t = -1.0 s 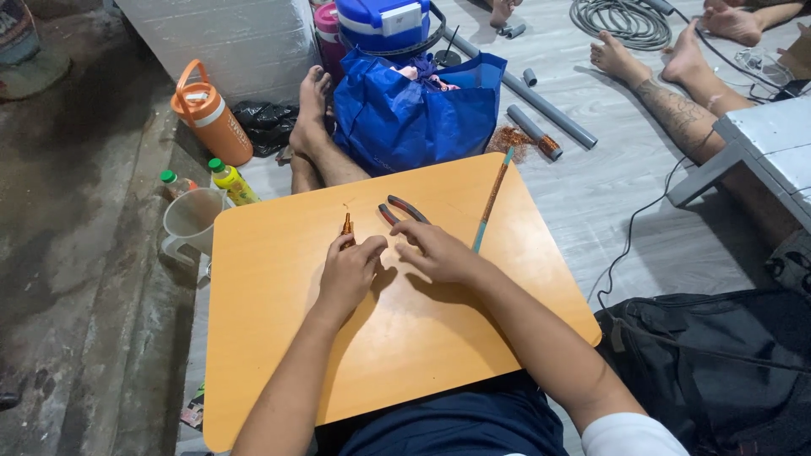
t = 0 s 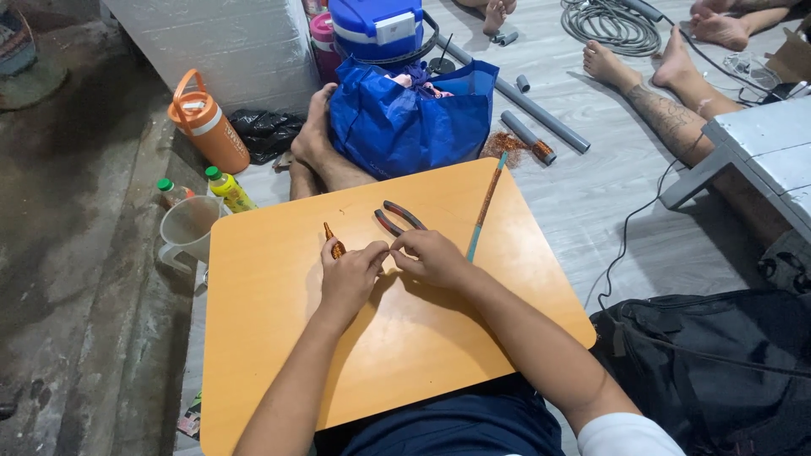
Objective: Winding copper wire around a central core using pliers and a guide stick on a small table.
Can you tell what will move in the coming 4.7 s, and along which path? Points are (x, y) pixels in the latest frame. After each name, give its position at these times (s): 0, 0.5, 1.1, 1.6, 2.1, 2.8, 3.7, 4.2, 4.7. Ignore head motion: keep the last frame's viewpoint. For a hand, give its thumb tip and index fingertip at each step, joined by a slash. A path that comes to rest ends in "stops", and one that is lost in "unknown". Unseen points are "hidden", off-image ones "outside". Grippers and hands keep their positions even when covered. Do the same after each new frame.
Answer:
left hand: (387, 254)/(387, 252) (383, 254)/(383, 253) (383, 254)/(379, 254) (379, 254)/(376, 254) stops
right hand: (396, 255)/(393, 252) (400, 251)/(399, 244) (394, 246)/(391, 245) (393, 249)/(388, 251) (389, 249)/(382, 252) (378, 249)/(376, 247) stops

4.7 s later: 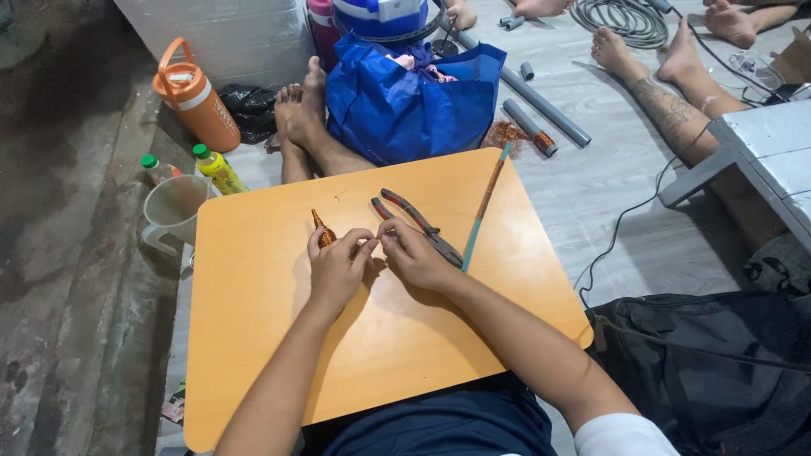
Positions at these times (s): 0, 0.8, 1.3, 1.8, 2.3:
left hand: (376, 241)/(371, 242) (377, 250)/(373, 243) (353, 252)/(351, 220) (351, 252)/(340, 223) (330, 230)/(327, 218)
right hand: (385, 238)/(376, 237) (381, 244)/(375, 244) (406, 220)/(400, 224) (405, 221)/(400, 223) (420, 213)/(417, 218)

